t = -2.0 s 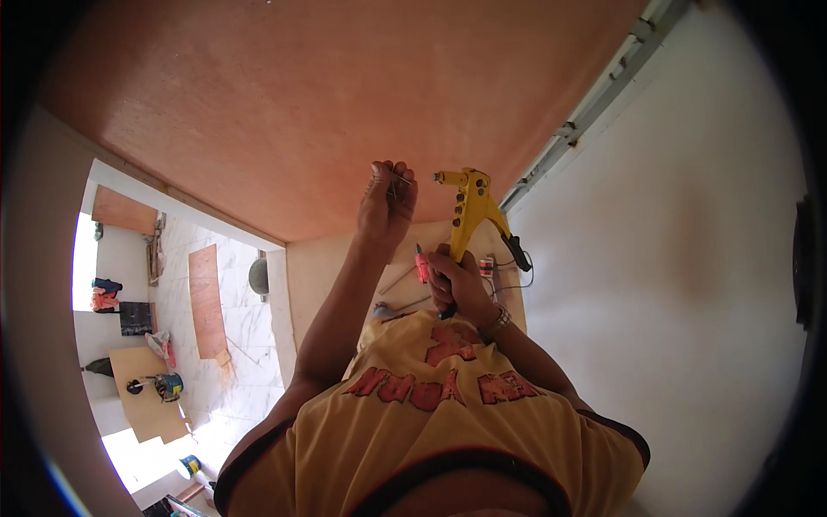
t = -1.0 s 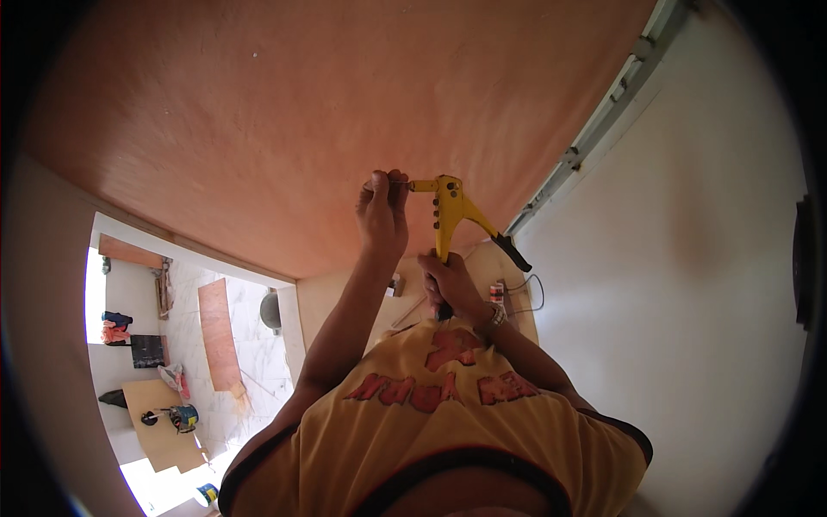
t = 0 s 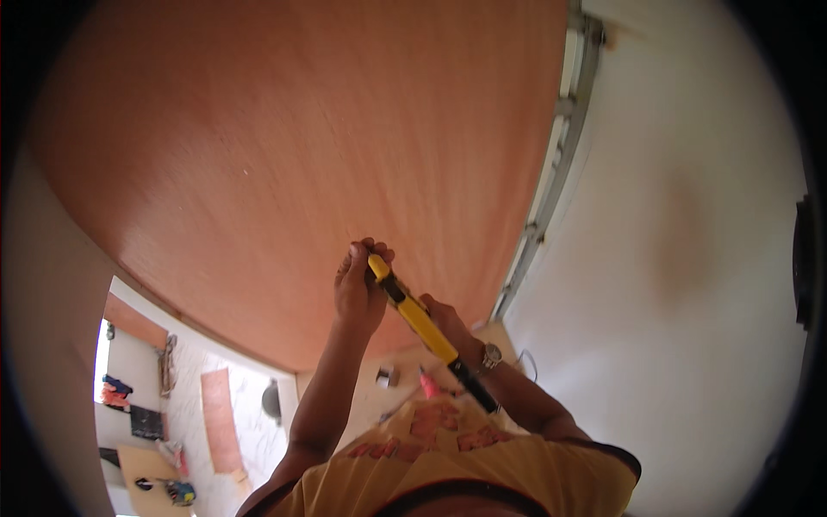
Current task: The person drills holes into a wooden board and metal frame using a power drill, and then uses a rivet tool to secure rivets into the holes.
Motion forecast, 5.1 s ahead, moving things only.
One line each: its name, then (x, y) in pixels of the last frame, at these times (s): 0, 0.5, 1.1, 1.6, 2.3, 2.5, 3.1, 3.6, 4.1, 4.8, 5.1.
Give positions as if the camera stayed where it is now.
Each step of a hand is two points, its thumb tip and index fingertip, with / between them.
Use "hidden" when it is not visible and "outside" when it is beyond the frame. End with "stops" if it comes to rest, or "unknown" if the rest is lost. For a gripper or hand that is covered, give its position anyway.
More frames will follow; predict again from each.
yellow hand rivet tool with black grips: (413, 314) outside outside outside outside outside outside outside outside stops
left hand: (351, 245)/(367, 244) (337, 286)/(346, 277) (311, 370)/(321, 370) (324, 282)/(333, 282) outside outside outside outside outside outside outside
right hand: (409, 316)/(413, 306) outside outside outside outside outside outside outside outside outside outside

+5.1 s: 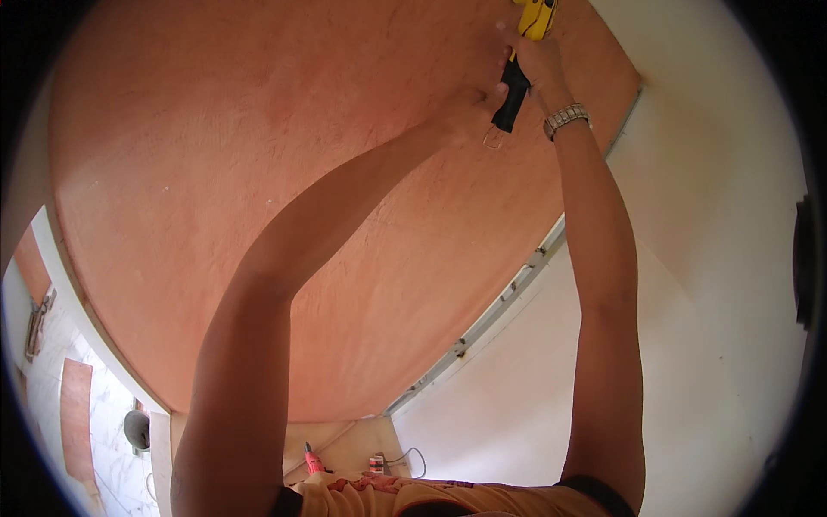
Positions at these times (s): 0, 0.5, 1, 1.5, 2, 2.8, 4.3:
yellow hand rivet tool with black grips: (532, 28) (530, 26) (524, 31) (526, 30) (528, 33) (359, 382) (545, 17)
left hand: (505, 81)/(491, 121) (503, 80)/(475, 119) (556, 104)/(494, 128) (534, 130)/(486, 130) (500, 123)/(468, 110) (373, 424)/(366, 418) (229, 442)/(227, 434)
right hand: (494, 27)/(504, 40) (506, 22)/(508, 36) (499, 14)/(503, 30) (496, 18)/(501, 35) (498, 18)/(506, 37) (352, 399)/(351, 396) (528, 27)/(503, 44)

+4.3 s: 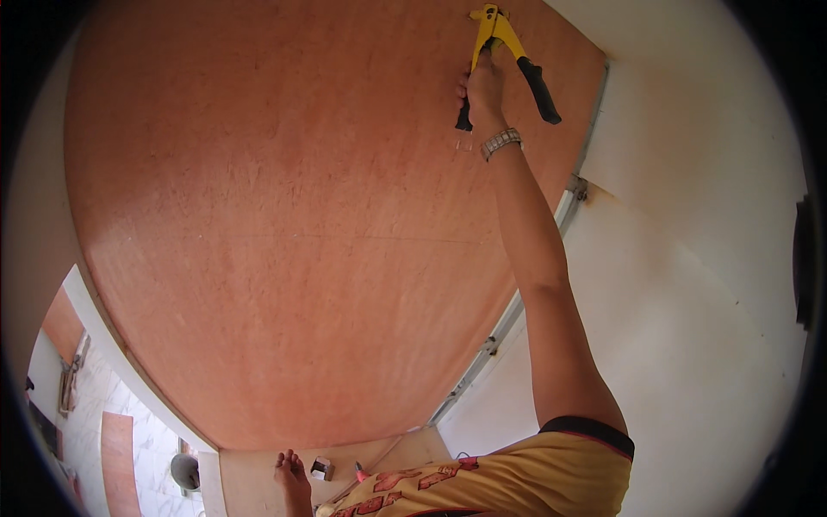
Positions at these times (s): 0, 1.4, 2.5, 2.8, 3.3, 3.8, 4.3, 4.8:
yellow hand rivet tool with black grips: (499, 36) (388, 318) (346, 486) (347, 486) (299, 452) (229, 392) (268, 198) (251, 1)
left hand: (284, 458)/(281, 452) (286, 465)/(289, 463) (288, 469)/(307, 475) (297, 469)/(314, 474) (264, 439)/(264, 418) (231, 412)/(235, 374) (271, 208)/(265, 152) (193, 93)/(193, 83)
right hand: (487, 49)/(470, 69) (390, 332)/(388, 345) (368, 489)/(363, 474) (373, 490)/(366, 474) (322, 464)/(324, 444) (251, 404)/(250, 383) (242, 255)/(242, 202) (227, 13)/(244, 16)

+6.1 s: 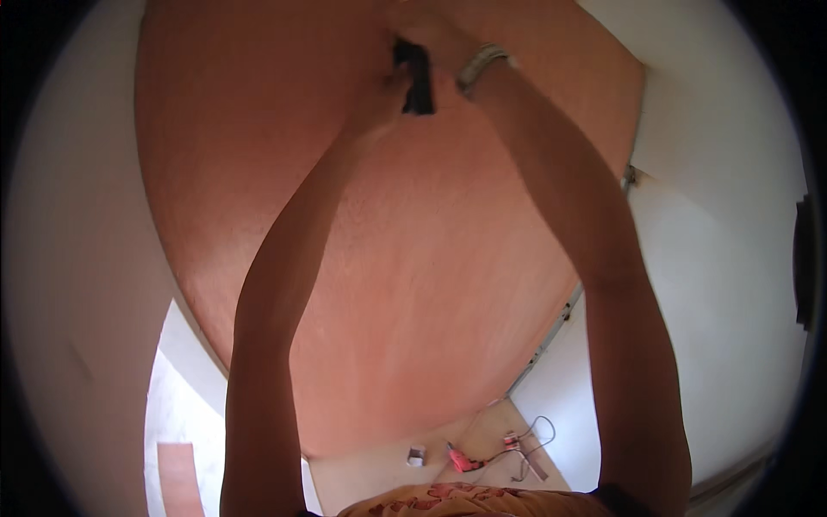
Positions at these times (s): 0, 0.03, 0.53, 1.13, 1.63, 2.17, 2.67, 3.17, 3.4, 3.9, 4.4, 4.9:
yellow hand rivet tool with black grips: (413, 62) (390, 61) (410, 72) (397, 47) (382, 70) (374, 48) (384, 40) (390, 39) (395, 49) (406, 18) (443, 429) hidden
left hand: (410, 74)/(409, 99) (388, 69)/(393, 91) (394, 69)/(401, 88) (385, 63)/(390, 100) (403, 91)/(390, 96) (382, 68)/(384, 93) (374, 63)/(375, 77) (415, 78)/(390, 90) (418, 86)/(394, 94) (414, 97)/(396, 101) (346, 494)/(341, 493) (354, 466)/(355, 465)
right hand: (373, 18)/(386, 35) (354, 12)/(368, 30) (375, 15)/(392, 24) (367, 20)/(386, 30) (368, 18)/(381, 24) (367, 24)/(376, 30) (366, 5)/(372, 17) (370, 15)/(378, 25) (374, 19)/(378, 31) (387, 15)/(390, 25) (438, 425)/(439, 416) (461, 468)/(461, 463)

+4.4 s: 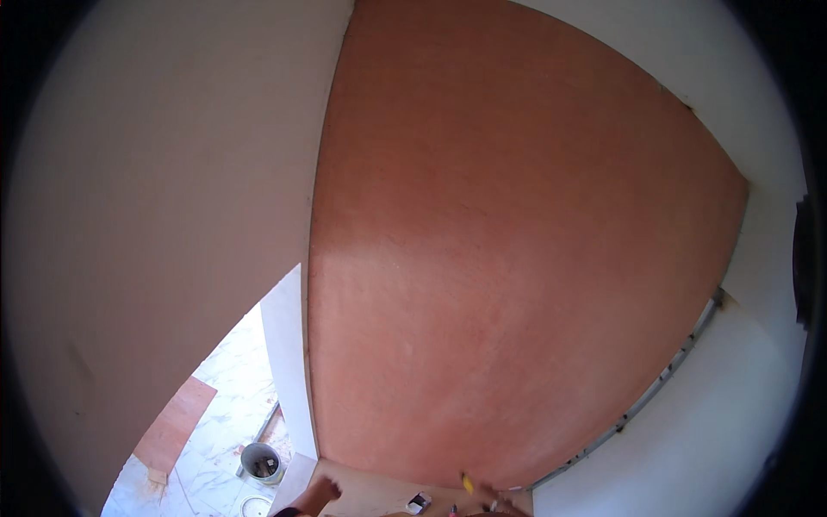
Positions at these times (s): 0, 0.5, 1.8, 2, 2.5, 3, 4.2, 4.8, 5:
yellow hand rivet tool with black grips: (470, 486) hidden (420, 470) (422, 464) (451, 469) (511, 380) (362, 48) stops
left hand: (349, 491)/(346, 488) (376, 474)/(377, 474) (401, 424)/(405, 426) (399, 423)/(402, 426) (432, 432)/(432, 427) (483, 403)/(475, 374) (356, 73)/(349, 86) (349, 74)/(343, 90) (348, 70)/(340, 86)
right hand: (469, 481)/(474, 474) outside (418, 479)/(407, 466) (420, 475)/(409, 463) (452, 477)/(437, 467) (492, 391)/(490, 367) (368, 99)/(373, 92) (358, 105)/(364, 98) (361, 104)/(367, 102)

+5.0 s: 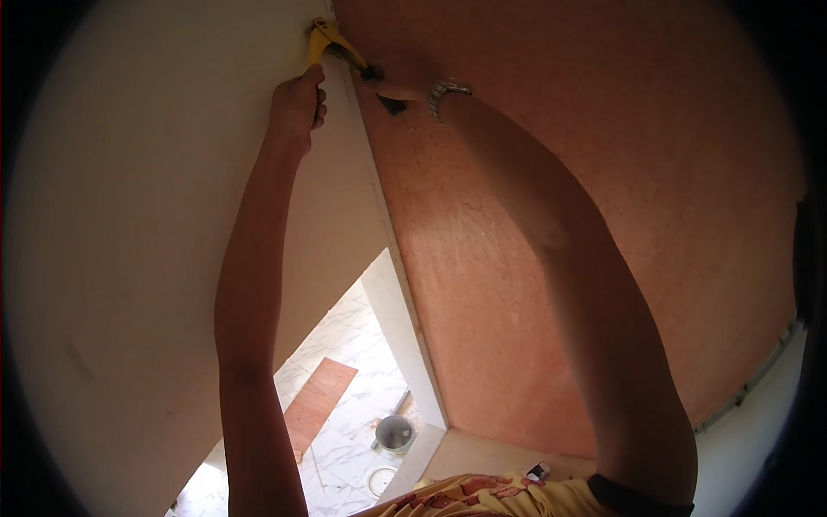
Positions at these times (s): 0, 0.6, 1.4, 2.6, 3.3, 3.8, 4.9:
left hand: (319, 67)/(326, 82) (339, 48)/(338, 61) (351, 44)/(357, 52) (359, 51)/(348, 58) (325, 54)/(320, 67) (347, 37)/(351, 50) (372, 23)/(364, 29)
right hand: (362, 86)/(372, 81) (352, 87)/(364, 85) (333, 121)/(351, 91) (358, 106)/(365, 79) (360, 90)/(358, 77) (331, 95)/(346, 78) (371, 78)/(376, 76)

